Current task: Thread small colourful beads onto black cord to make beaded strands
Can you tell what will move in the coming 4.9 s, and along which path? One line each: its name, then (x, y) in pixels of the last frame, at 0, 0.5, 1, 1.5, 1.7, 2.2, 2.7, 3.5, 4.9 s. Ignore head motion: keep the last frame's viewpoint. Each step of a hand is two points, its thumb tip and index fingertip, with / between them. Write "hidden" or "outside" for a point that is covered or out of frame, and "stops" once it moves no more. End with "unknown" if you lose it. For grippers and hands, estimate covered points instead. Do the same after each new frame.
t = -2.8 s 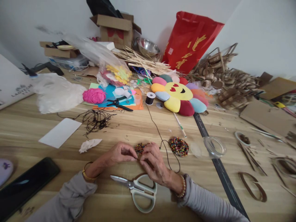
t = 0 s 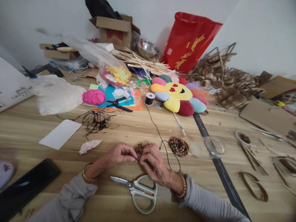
left hand: (135, 161)/(137, 160) (136, 162)/(137, 160) (137, 165)/(136, 161) (137, 165)/(135, 163) (138, 165)/(136, 164) (138, 164)/(135, 163) (135, 153)/(137, 155) (137, 154)/(137, 155) (138, 159)/(138, 158)
right hand: (143, 162)/(141, 163) (142, 163)/(141, 164) (141, 164)/(139, 164) (140, 167)/(139, 163) (141, 165)/(139, 164) (139, 168)/(141, 165) (145, 158)/(143, 160) (145, 158)/(143, 160) (142, 160)/(141, 162)

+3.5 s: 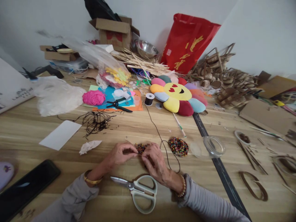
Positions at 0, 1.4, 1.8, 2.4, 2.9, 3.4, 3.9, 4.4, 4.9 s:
black cord with colourful beads: (141, 156) (139, 159) (139, 161) (138, 163) (138, 159) stops
left hand: (137, 154)/(137, 155) (137, 159)/(137, 158) (138, 161)/(137, 160) (136, 156)/(134, 158) (137, 157)/(135, 159) (135, 145)/(136, 147) (136, 145)/(135, 148) (136, 154)/(136, 153) (136, 157)/(136, 156)
right hand: (145, 158)/(143, 160) (141, 160)/(141, 162) (139, 163)/(141, 162) (141, 170)/(143, 167) (141, 162)/(139, 164) (141, 162)/(140, 163) stops

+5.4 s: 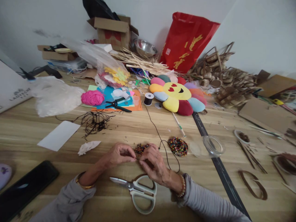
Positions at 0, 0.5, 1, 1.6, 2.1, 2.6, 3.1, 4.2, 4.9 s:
left hand: (135, 162)/(134, 159) (135, 163)/(134, 160) (135, 163)/(135, 160) (136, 164)/(134, 162) (139, 163)/(134, 163) (139, 161)/(134, 162) (132, 145)/(133, 146) (134, 158)/(132, 157) (135, 161)/(134, 159)
right hand: (142, 161)/(141, 163) (141, 162)/(141, 164) (140, 162)/(140, 164) (138, 165)/(139, 165) (139, 165)/(139, 166) (138, 166)/(140, 165) (141, 162)/(139, 163) stops

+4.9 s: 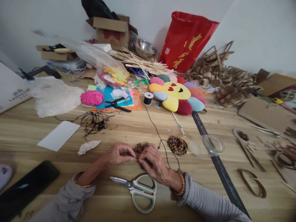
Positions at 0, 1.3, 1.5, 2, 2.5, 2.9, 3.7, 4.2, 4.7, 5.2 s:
black cord with colourful beads: (138, 159) (137, 161) (137, 161) (137, 161) (137, 162) (138, 162) (140, 161) (154, 153) (155, 152) (143, 163)
left hand: (134, 160)/(134, 159) (135, 162)/(133, 163) (135, 163)/(133, 163) (135, 163)/(134, 161) (135, 162)/(134, 163) (136, 161)/(133, 162) (132, 161)/(129, 163) (136, 168)/(132, 168) (136, 163)/(133, 165) (131, 149)/(133, 150)
right hand: (141, 160)/(140, 163) (138, 165)/(137, 164) (138, 164)/(137, 164) (138, 163)/(137, 164) (138, 164)/(137, 163) (139, 164)/(138, 164) (158, 145)/(152, 148) (138, 176)/(136, 168) (138, 165)/(140, 168) (145, 154)/(143, 157)

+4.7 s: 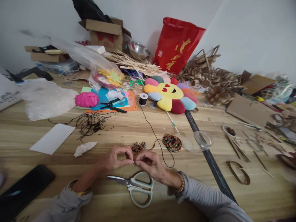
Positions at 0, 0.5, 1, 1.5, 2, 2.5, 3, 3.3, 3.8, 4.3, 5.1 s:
black cord with colourful beads: (151, 149) (140, 160) (139, 162) (141, 163) (141, 162) (141, 163) (140, 163) (141, 163) (136, 159) stops
left hand: (133, 161)/(130, 163) (128, 148)/(130, 149) (129, 150)/(131, 150) (129, 149)/(131, 151) (131, 152)/(130, 152) (134, 158)/(133, 155) (134, 157)/(133, 156) (134, 158)/(134, 156) (135, 160)/(132, 158) (135, 159)/(133, 158) (136, 161)/(135, 159)
right hand: (135, 163)/(137, 165) (142, 152)/(140, 154) (138, 156)/(137, 156) (140, 153)/(139, 156) (140, 153)/(138, 155) (140, 156)/(138, 157) (139, 156)/(138, 157) (139, 156)/(137, 158) (136, 162)/(135, 159) (136, 162)/(136, 159) (136, 162)/(137, 161)

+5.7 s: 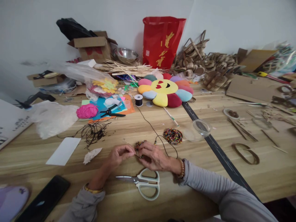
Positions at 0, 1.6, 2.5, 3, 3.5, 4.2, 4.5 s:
black cord with colourful beads: (138, 155) (143, 158) (142, 158) (132, 158) (135, 162) (136, 167) (135, 165)
left hand: (135, 154)/(133, 156) (116, 161)/(117, 162) (119, 147)/(119, 147) (120, 156)/(121, 157) (131, 153)/(131, 154) (136, 159)/(136, 161) (136, 154)/(136, 155)
right hand: (140, 159)/(139, 159) (159, 151)/(156, 153) unknown

